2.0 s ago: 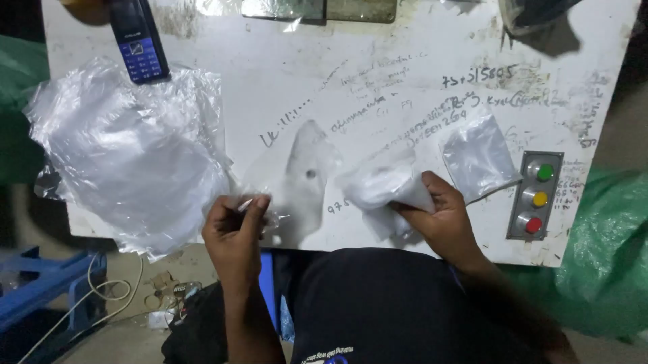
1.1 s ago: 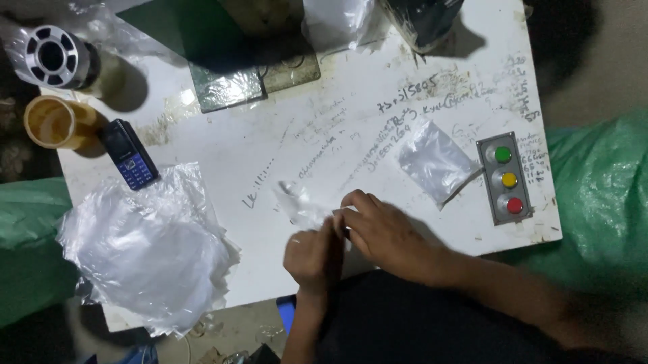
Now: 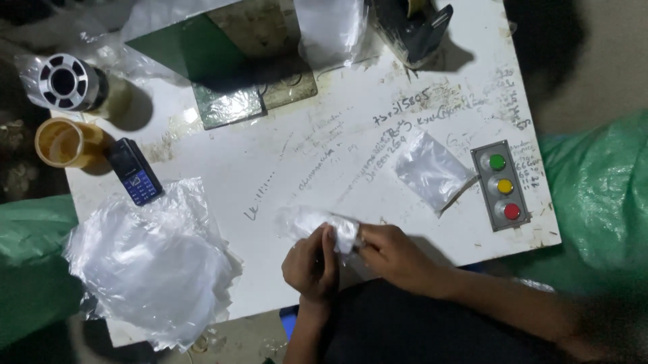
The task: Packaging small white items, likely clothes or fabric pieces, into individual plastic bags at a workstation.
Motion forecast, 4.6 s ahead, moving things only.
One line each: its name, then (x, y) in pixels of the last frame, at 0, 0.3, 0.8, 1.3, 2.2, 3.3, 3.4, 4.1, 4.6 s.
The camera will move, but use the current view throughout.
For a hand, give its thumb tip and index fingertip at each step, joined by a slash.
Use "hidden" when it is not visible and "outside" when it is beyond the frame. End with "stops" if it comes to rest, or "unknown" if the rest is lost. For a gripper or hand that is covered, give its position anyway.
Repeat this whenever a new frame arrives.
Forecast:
bundle of white plastic bags: (339, 231) (328, 233) (346, 214) (341, 181) (365, 250) (342, 219) (343, 220) (358, 211) (383, 237)
clear plastic wrapper bag: (319, 225) (316, 229) (342, 213) (341, 181) (365, 250) (342, 219) (343, 220) (358, 211) (383, 237)
left hand: (327, 232)/(326, 229) (335, 235)/(334, 235) (349, 225)/(342, 210) (352, 209)/(334, 181) (353, 236)/(345, 232) (364, 245)/(359, 251) (366, 246)/(364, 250) (367, 223)/(365, 229) (361, 228)/(349, 213)
right hand: (355, 247)/(350, 250) (356, 255)/(367, 263) (367, 219)/(360, 213) (349, 195)/(367, 172) (365, 237)/(366, 225) (468, 31)/(478, 38) (453, 52)/(466, 60) (371, 214)/(385, 198) (370, 227)/(376, 220)

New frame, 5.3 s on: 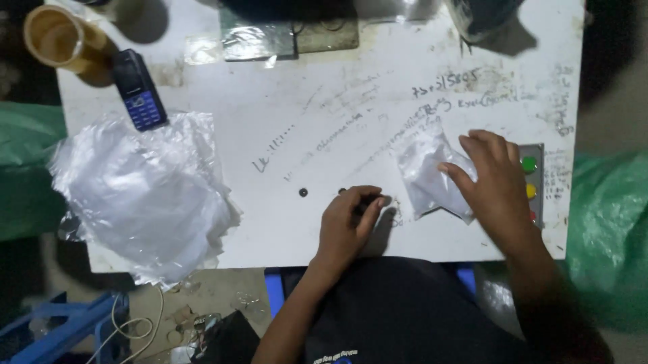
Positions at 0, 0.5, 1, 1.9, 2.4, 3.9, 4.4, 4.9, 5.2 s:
bundle of white plastic bags: (437, 182) (420, 189) outside hidden hidden hidden hidden hidden hidden
clear plastic wrapper bag: (437, 182) (420, 189) outside hidden hidden hidden hidden hidden hidden
sealed white packet: (423, 157) (422, 166) outside hidden hidden hidden hidden hidden hidden
bundle of white plastic bags: hidden hidden hidden outside (468, 125) (393, 244) (440, 205) (437, 189) (424, 196)
bundle of white plastic bags: hidden hidden hidden outside (329, 137) (332, 156) stops
clear plastic wrapper bag: hidden hidden hidden hidden hidden hidden hidden (189, 183) (211, 183)
left hand: (383, 202)/(378, 193) (392, 202)/(382, 179) (347, 152)/(352, 144) outside (311, 126)/(292, 109) (383, 262)/(381, 244) (190, 208)/(162, 218) (212, 191)/(206, 195) (216, 189)/(217, 189)
right hand: (443, 168)/(460, 140) (403, 187)/(417, 169) outside outside (476, 139)/(506, 130) (384, 270)/(389, 246) (440, 225)/(434, 183) (419, 201)/(434, 174) (409, 210)/(421, 187)

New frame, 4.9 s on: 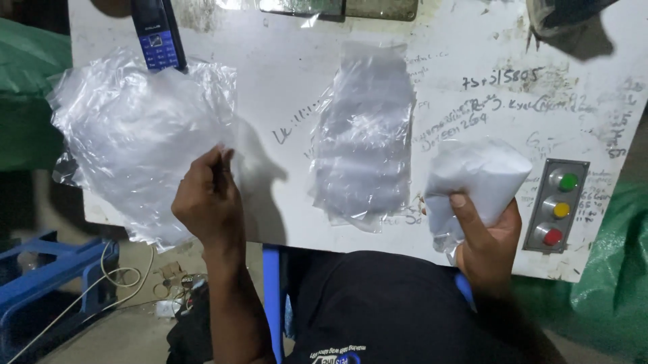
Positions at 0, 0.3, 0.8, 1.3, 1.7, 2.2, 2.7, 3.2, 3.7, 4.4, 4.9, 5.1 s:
bundle of white plastic bags: (476, 187) (459, 192) (443, 200) (454, 195) (440, 201) (451, 196) (464, 161) (464, 166) (442, 225) (439, 227) (477, 162) (452, 132)
clear plastic wrapper bag: (202, 136) (228, 140) (252, 158) (407, 182) (393, 182) (444, 192) (464, 161) (464, 166) (442, 225) (439, 227) (477, 162) (452, 132)
left hand: (227, 149)/(220, 153) (233, 148)/(234, 148) (260, 165)/(258, 169) (397, 167)/(397, 179) (443, 189)/(441, 194) (516, 243)/(521, 241) (468, 207)/(480, 169) (472, 164)/(484, 141) (439, 209)/(449, 193) (441, 201)/(430, 194) (482, 189)/(477, 198) (477, 165)/(467, 178)
right hand: (454, 196)/(475, 170) (441, 204)/(457, 181) (434, 214)/(442, 192) (450, 200)/(463, 187) (441, 207)/(449, 181) (467, 209)/(468, 206) (474, 186)/(489, 180) (494, 170)/(516, 135) (445, 223)/(478, 179) (454, 207)/(457, 193) (610, 65)/(644, 60) (637, 17)/outside

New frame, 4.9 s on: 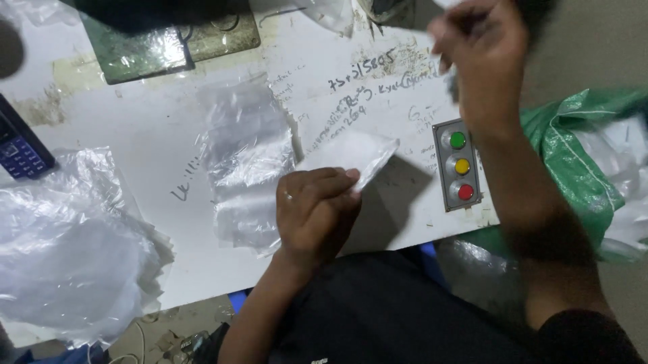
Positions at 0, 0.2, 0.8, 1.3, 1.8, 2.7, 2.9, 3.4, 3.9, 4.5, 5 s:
bundle of white plastic bags: (349, 162) (333, 134) (333, 133) (387, 184) (394, 121) (399, 117) stops
bundle of white plastic bags: (248, 162) (248, 162) (248, 162) (248, 162) (257, 167) (332, 241) (325, 241) (316, 219) (341, 190) (341, 192) (334, 199)
clear plastic wrapper bag: (349, 162) (333, 134) (333, 133) (387, 184) (394, 121) (399, 117) stops
clear plastic wrapper bag: hidden hidden hidden hidden hidden hidden hidden hidden hidden (152, 212) (159, 190)
left hand: (358, 186)/(353, 198) (360, 160)/(358, 174) (360, 163)/(357, 168) (369, 171)/(357, 172) (258, 160)/(185, 146) (323, 271)/(293, 299) (306, 253)/(279, 285) (311, 229)/(312, 221) (127, 251)/(111, 269) (160, 227)/(160, 236) (181, 212)/(173, 214)
right hand: (432, 35)/(456, 22) outside (386, 120)/(396, 138) (378, 183)/(385, 164) (355, 188)/(378, 136) (367, 253)/(355, 234) (362, 290)/(344, 234) (319, 238)/(327, 212) (327, 202)/(335, 173) (334, 202)/(349, 179) (329, 211)/(341, 188)

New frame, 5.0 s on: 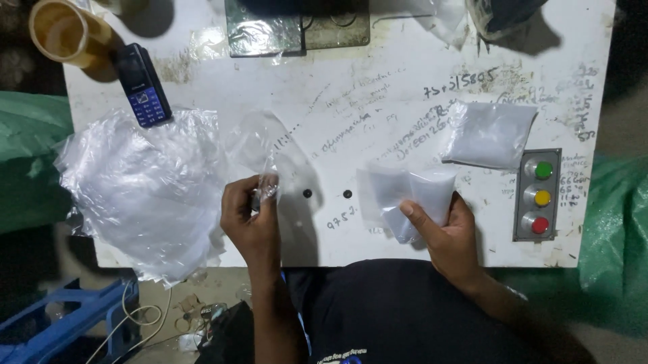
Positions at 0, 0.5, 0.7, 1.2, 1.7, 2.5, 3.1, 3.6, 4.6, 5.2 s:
bundle of white plastic bags: (407, 198) (398, 191) (398, 192) (384, 192) (372, 208) (367, 159) (365, 181) (372, 234) (373, 189) (388, 184)
clear plastic wrapper bag: (258, 154) (363, 198) (370, 194) (351, 182) (363, 205) (365, 159) (364, 182) (370, 235) (369, 187) (383, 184)
left hand: (271, 177)/(264, 178) (350, 205)/(350, 208) (346, 178)/(350, 194) (388, 204)/(380, 199) (425, 230)/(413, 227) (371, 181)/(366, 150) (361, 178)/(351, 162) (361, 217)/(353, 210) (371, 210)/(369, 213) (403, 208)/(401, 213)
right hand: (404, 208)/(418, 189) (393, 199)/(393, 180) (404, 192)/(417, 178) (394, 214)/(385, 177) (393, 228)/(406, 233) (394, 172)/(392, 154) (369, 236)/(359, 200) (375, 221)/(372, 206) outside (434, 174)/(441, 187)

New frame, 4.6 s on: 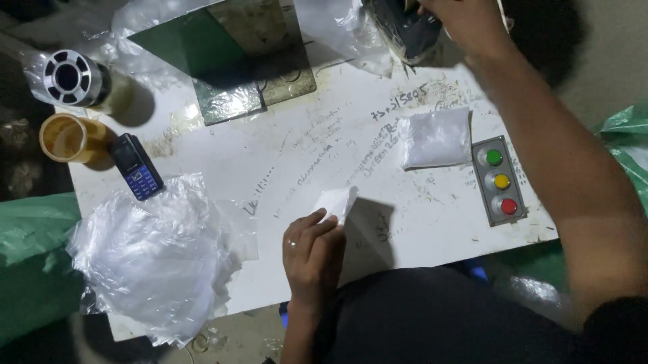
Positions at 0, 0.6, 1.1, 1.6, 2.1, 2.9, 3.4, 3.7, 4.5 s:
bundle of white plastic bags: (435, 139) (435, 139) (435, 139) (420, 155) hidden hidden hidden hidden hidden
bundle of white plastic bags: (334, 207) (350, 202) (393, 212) (420, 145) hidden hidden hidden hidden hidden
clear plastic wrapper bag: (435, 139) (435, 139) (435, 139) (420, 155) hidden hidden hidden hidden hidden
clear plastic wrapper bag: (334, 207) (350, 202) (393, 212) (420, 145) hidden hidden hidden hidden hidden
left hand: (342, 226)/(339, 229) (371, 219)/(371, 224) (357, 204)/(349, 203) (352, 212)/(351, 211) (360, 215)/(357, 214) (322, 220)/(308, 203) (323, 210)/(322, 201) (327, 212)/(322, 202) (369, 220)/(344, 191)
right hand: (429, 1)/(438, 1) (386, 184)/(397, 193) (391, 212)/(392, 201) (419, 150)/(429, 130) outside (355, 214)/(348, 205) (354, 208)/(351, 198) (357, 209)/(353, 199) (332, 200)/(320, 195)

